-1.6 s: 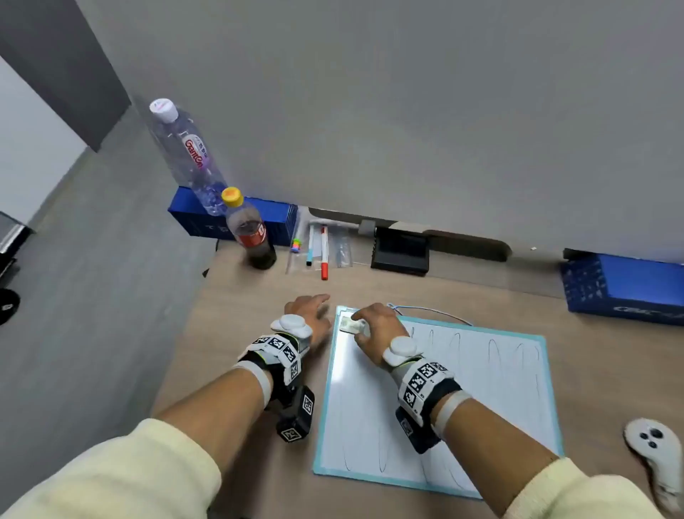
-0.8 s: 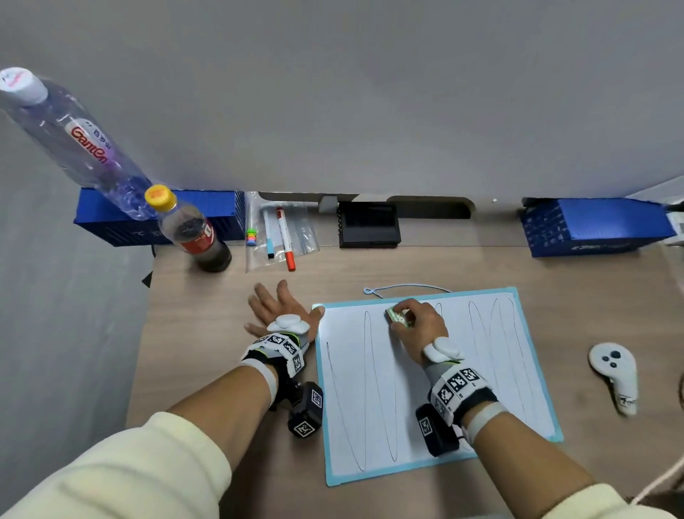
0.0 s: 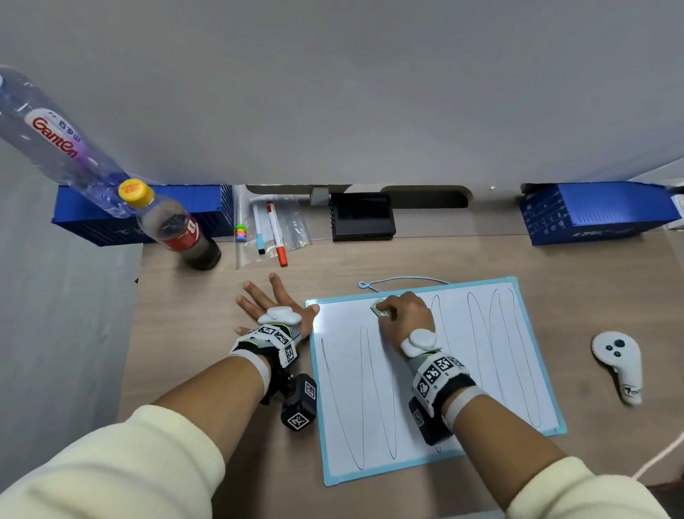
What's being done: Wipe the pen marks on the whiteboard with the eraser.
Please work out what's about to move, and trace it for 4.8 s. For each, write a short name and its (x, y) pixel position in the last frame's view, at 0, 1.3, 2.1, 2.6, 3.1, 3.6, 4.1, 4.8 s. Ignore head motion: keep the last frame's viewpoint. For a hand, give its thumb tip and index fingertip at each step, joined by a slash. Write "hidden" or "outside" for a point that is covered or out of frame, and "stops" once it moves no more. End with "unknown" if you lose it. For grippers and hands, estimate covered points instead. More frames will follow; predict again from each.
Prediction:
small pale green eraser: (381, 309) (414, 306) (437, 304) (465, 300) (490, 296) (492, 301) (517, 308) (505, 295)
left hand: (316, 301)/(270, 273) (316, 304)/(271, 275) (356, 296)/(297, 270) (355, 294)/(298, 270) (353, 294)/(307, 270) (352, 294)/(324, 268) (360, 295)/(330, 268) (361, 292)/(331, 267)
right hand: (385, 321)/(377, 312) (417, 316)/(409, 306) (440, 316)/(434, 307) (464, 308)/(458, 300) (490, 301)/(485, 294) (492, 305)/(488, 298) (515, 318)/(511, 308) (502, 303)/(500, 296)

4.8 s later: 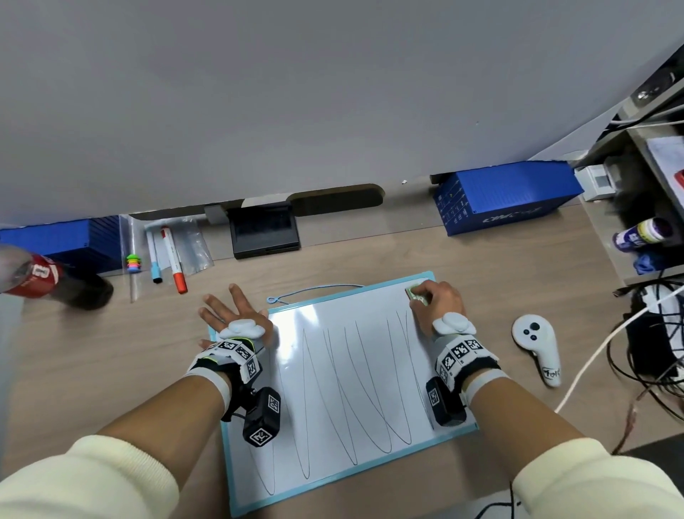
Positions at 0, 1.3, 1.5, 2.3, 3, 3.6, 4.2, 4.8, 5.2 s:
small pale green eraser: (416, 294) (328, 329) (353, 316) (284, 337) (246, 371) (251, 344) (226, 388) (248, 370) (267, 358)
right hand: (413, 303)/(411, 296) (330, 339)/(325, 331) (354, 326)/(348, 318) (288, 346)/(280, 339) (251, 379)/(245, 372) (254, 353)/(247, 345) (226, 392)/(221, 386) (252, 380)/(243, 374) (270, 365)/(262, 358)

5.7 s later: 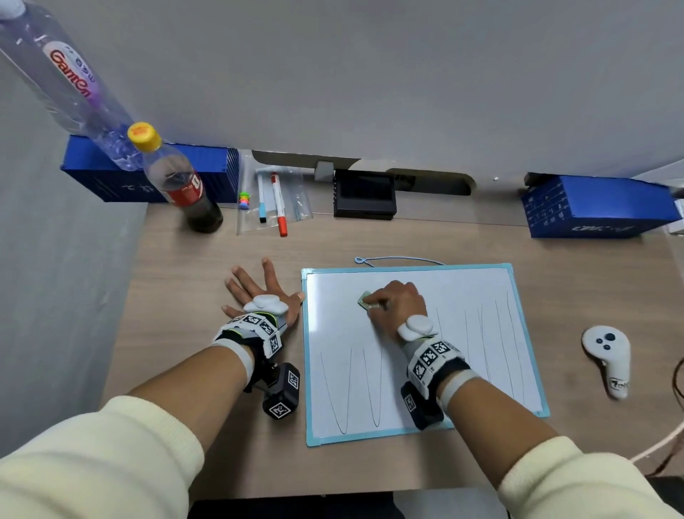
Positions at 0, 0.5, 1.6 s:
small pale green eraser: (368, 301) (387, 300) (402, 326)
left hand: (302, 289)/(264, 258) (303, 299)/(262, 267) (302, 317)/(275, 291)
right hand: (372, 309)/(364, 302) (393, 309)/(385, 302) (409, 333)/(400, 328)

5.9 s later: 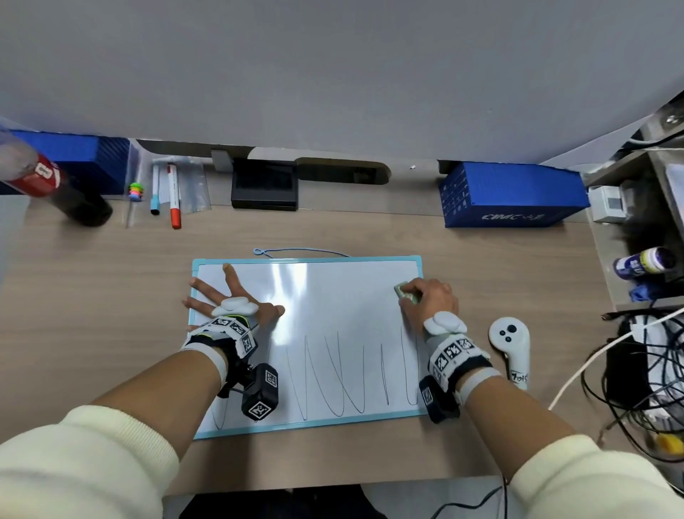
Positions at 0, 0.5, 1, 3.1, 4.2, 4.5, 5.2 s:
small pale green eraser: (405, 292) (413, 285) (411, 303) (387, 332) (313, 353) (329, 329) (302, 326)
right hand: (403, 301)/(401, 293) (408, 291)/(408, 284) (408, 311)/(406, 303) (386, 342)/(383, 333) (316, 361)/(312, 354) (328, 338)/(325, 330) (302, 331)/(298, 325)

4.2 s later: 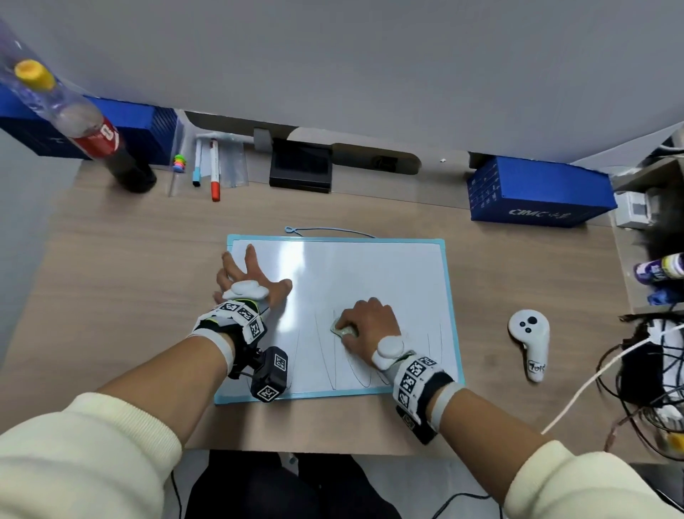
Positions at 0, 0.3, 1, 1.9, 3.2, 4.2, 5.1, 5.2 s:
small pale green eraser: (341, 327) (358, 306) (332, 301) (309, 302) (248, 311) (252, 351) (269, 365) (281, 354)
left hand: (288, 284)/(250, 247) (244, 275)/(209, 256) (220, 294)/(194, 273) (220, 302)/(185, 278) (225, 312)/(177, 284) (225, 313)/(177, 285) (225, 335)/(179, 301) (225, 337)/(179, 302)
right hand: (344, 334)/(339, 328) (357, 314)/(354, 307) (332, 305)/(328, 300) (309, 310)/(305, 302) (252, 316)/(244, 308) (257, 359)/(252, 355) (274, 377)/(268, 366) (284, 364)/(279, 355)

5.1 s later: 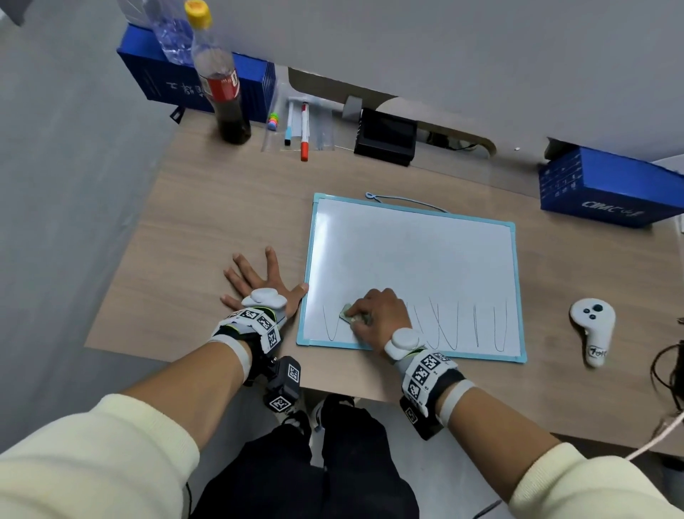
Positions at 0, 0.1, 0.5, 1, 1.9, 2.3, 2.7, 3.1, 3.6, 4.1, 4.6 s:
small pale green eraser: (349, 315) (361, 306) (331, 325) (343, 330) (374, 291) (365, 311) (374, 334) (392, 310) (427, 293) (435, 294) (420, 315)
left hand: (307, 284)/(268, 247) (307, 285)/(269, 247) (308, 283)/(269, 247) (308, 283)/(269, 247) (307, 284)/(269, 247) (309, 283)/(269, 247) (308, 282)/(269, 247) (308, 282)/(269, 248) (306, 281)/(286, 246) (365, 294)/(319, 240) (365, 293)/(319, 241)
right hand: (354, 326)/(348, 316) (364, 315)/(358, 307) (337, 332)/(330, 327) (350, 333)/(342, 331) (376, 295)/(370, 289) (370, 317)/(362, 311) (383, 336)/(370, 334) (393, 314)/(389, 309) (425, 299)/(423, 292) (435, 299)/(433, 293) (421, 319)/(416, 313)

